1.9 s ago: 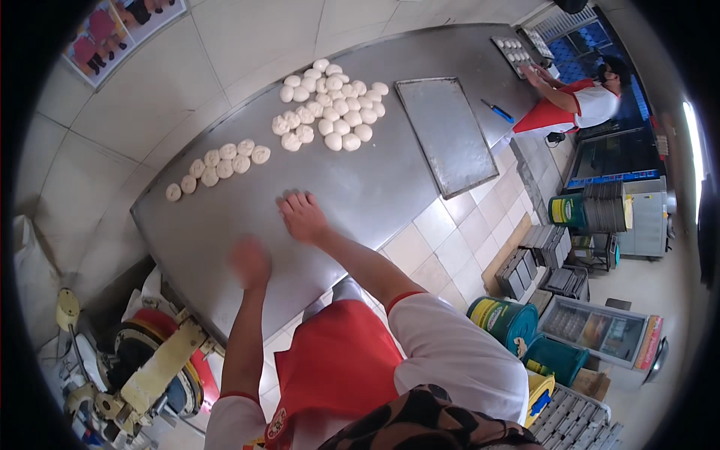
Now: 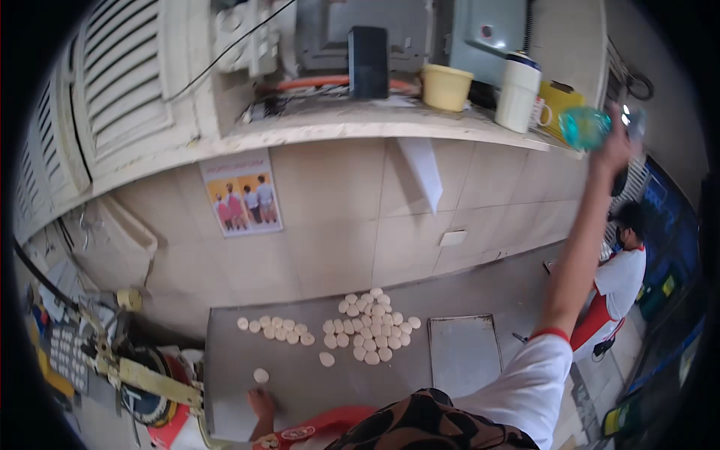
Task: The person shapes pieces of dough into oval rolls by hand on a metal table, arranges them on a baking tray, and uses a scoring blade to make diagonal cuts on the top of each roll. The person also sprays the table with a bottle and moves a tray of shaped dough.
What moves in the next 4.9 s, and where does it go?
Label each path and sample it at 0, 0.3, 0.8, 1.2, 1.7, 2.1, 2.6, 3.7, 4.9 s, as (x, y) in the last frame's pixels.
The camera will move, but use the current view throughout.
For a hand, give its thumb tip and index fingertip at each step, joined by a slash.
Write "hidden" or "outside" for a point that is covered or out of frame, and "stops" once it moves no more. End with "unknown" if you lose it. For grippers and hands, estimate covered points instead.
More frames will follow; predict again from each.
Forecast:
teal spray bottle: (587, 127) (452, 347) (317, 381) (293, 368) (276, 371) (331, 399) (315, 418) (378, 408) (233, 376)
left hand: (270, 390)/(264, 388) (268, 382)/(261, 382) (267, 409)/(265, 408) (259, 412)/(258, 412) (255, 408)/(258, 411) (253, 408)/(257, 410) (250, 406)/(254, 408) (248, 408)/(251, 411) (246, 383)/(226, 371)
right hand: (616, 106)/(618, 110) (473, 308)/(472, 300) (296, 352)/(310, 351) (271, 342)/(283, 341) (258, 344)/(267, 345) (321, 370)/(331, 372) (299, 394)/(311, 392) (375, 375)/(384, 382) (260, 391)/(259, 371)

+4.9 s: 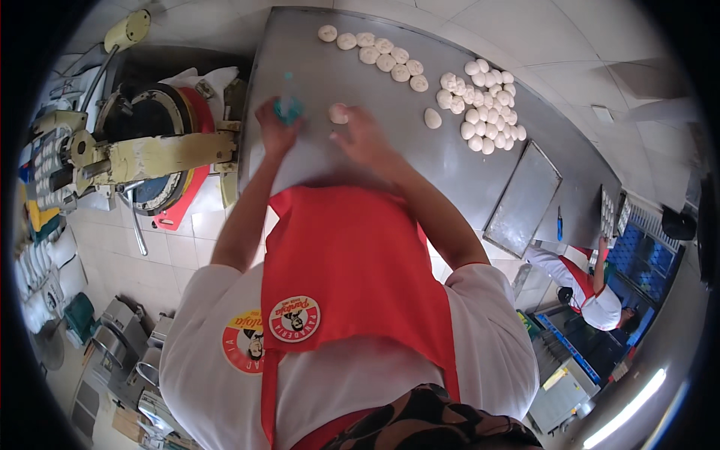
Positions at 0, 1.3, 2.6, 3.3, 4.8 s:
teal spray bottle: (288, 108) (290, 58) stops
white dough piece: (339, 112) (369, 138) hidden hidden hidden
white dough piece: (432, 118) (399, 156) hidden hidden hidden
left hand: (303, 118)/(277, 98) (378, 148)/(374, 125) (337, 138)/(336, 132) (324, 143)/(322, 136) (350, 128)/(349, 124)
right hand: (332, 139)/(339, 109) (382, 144)/(384, 140) (387, 133)/(395, 128) (384, 160)/(390, 152) (380, 125)/(391, 124)

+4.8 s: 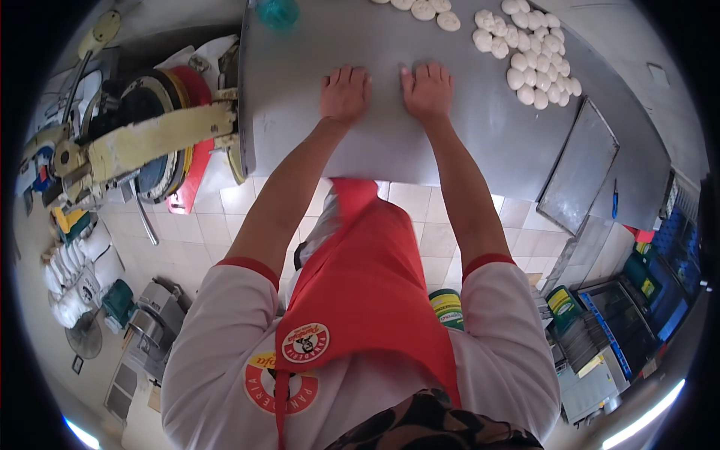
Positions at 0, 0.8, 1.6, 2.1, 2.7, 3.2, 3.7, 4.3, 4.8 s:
white dough piece: hidden (352, 141) (356, 115) (348, 114) (346, 106) (350, 102) (513, 110) (595, 125) (593, 127)
white dough piece: hidden hidden hidden (407, 129) (419, 125) (420, 113) (571, 157) (605, 140) (605, 140)
left hand: (366, 80)/(365, 76) (359, 138)/(356, 116) (369, 97)/(364, 74) (368, 119)/(366, 93) (351, 118)/(346, 84) (342, 109)/(344, 92) (494, 114)/(483, 101) (576, 123)/(574, 110) (554, 147)/(551, 135)
right hand: (403, 73)/(416, 71) (403, 147)/(409, 126) (403, 110)/(412, 88) (398, 130)/(408, 110) (418, 132)/(440, 106) (417, 126)/(425, 112) (564, 156)/(568, 159) (600, 150)/(601, 155) (596, 172)/(596, 175)

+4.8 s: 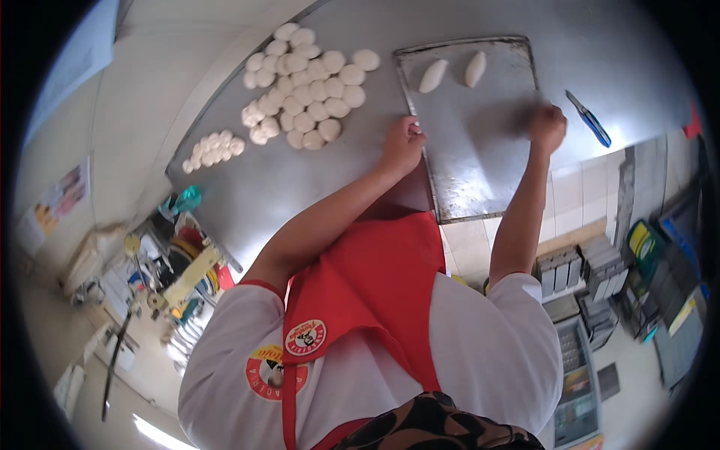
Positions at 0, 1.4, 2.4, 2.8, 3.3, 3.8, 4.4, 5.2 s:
white dough piece: (236, 146) (288, 200) hidden hidden hidden hidden hidden hidden
white dough piece: (225, 138) (264, 244) hidden hidden hidden hidden hidden (260, 236)
left hand: (422, 134)/(415, 120) (266, 232)/(275, 215) (262, 205)/(260, 200) (259, 193)/(256, 189) (265, 195)/(264, 190) (267, 200)/(267, 196) (261, 204)/(260, 197) (263, 223)/(253, 213)
right hand: (542, 105)/(547, 107) (266, 217)/(271, 206) (282, 191)/(285, 180) (299, 196)/(299, 188) (289, 191)/(291, 182) (288, 197)/(292, 187) (280, 201)/(284, 193) (288, 219)/(282, 204)

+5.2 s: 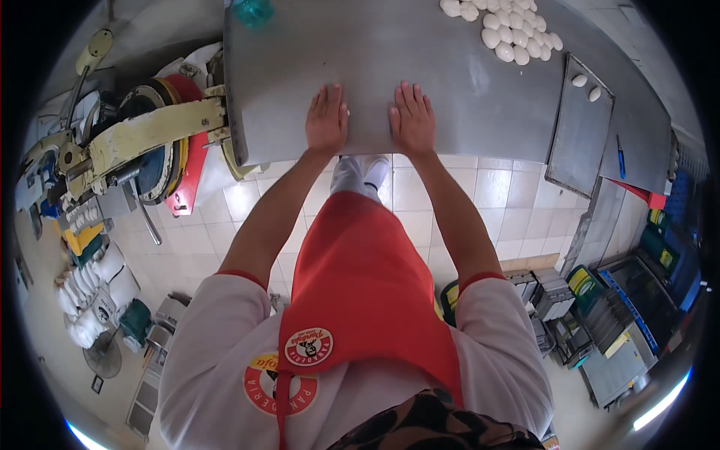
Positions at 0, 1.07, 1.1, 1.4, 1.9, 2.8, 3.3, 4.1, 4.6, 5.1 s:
white dough piece: hidden (400, 94) (400, 95) (395, 95) (599, 106) (605, 102) stops
white dough piece: (341, 112) (323, 99) (324, 99) (335, 94) (416, 81) (571, 102) (564, 100) (573, 106) stops
left hand: (343, 102)/(336, 82) (357, 80)/(350, 63) (356, 87)/(350, 72) (336, 101)/(340, 87) (428, 86)/(414, 78) (546, 102)/(542, 85) unknown
right hand: (389, 111)/(399, 87) (393, 84)/(400, 64) (396, 85)/(402, 66) (402, 103)/(398, 90) (591, 103)/(598, 109) (575, 109)/(581, 110) (568, 101)/(567, 102) (510, 122)/(514, 123) (472, 95)/(475, 91) (459, 95)/(462, 88)

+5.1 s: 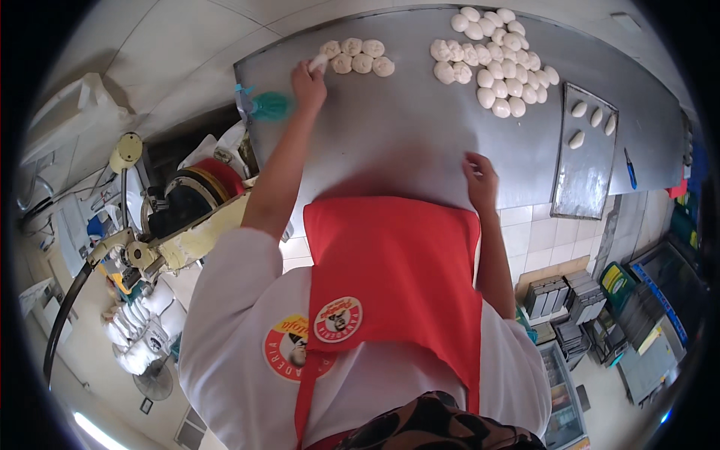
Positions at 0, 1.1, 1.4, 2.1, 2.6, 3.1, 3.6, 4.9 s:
white dough piece: (311, 67) (437, 174) (437, 169) (436, 159) hidden hidden hidden (407, 163)
white dough piece: (319, 62) (332, 148) (337, 148) (350, 148) hidden hidden hidden (351, 135)
left hand: (321, 65)/(314, 60) (347, 146)/(343, 140) (359, 152)/(356, 148) (361, 139)/(359, 133) (369, 130)/(369, 126) (363, 152)/(365, 145) (365, 151)/(366, 144) (383, 115)/(373, 92)
right hand: (464, 162)/(467, 154) (427, 174)/(431, 165) (396, 164)/(401, 155) (424, 153)/(430, 147) (414, 159)/(419, 154) (404, 169)/(411, 166) (396, 161)/(405, 160) (396, 148)/(406, 125)

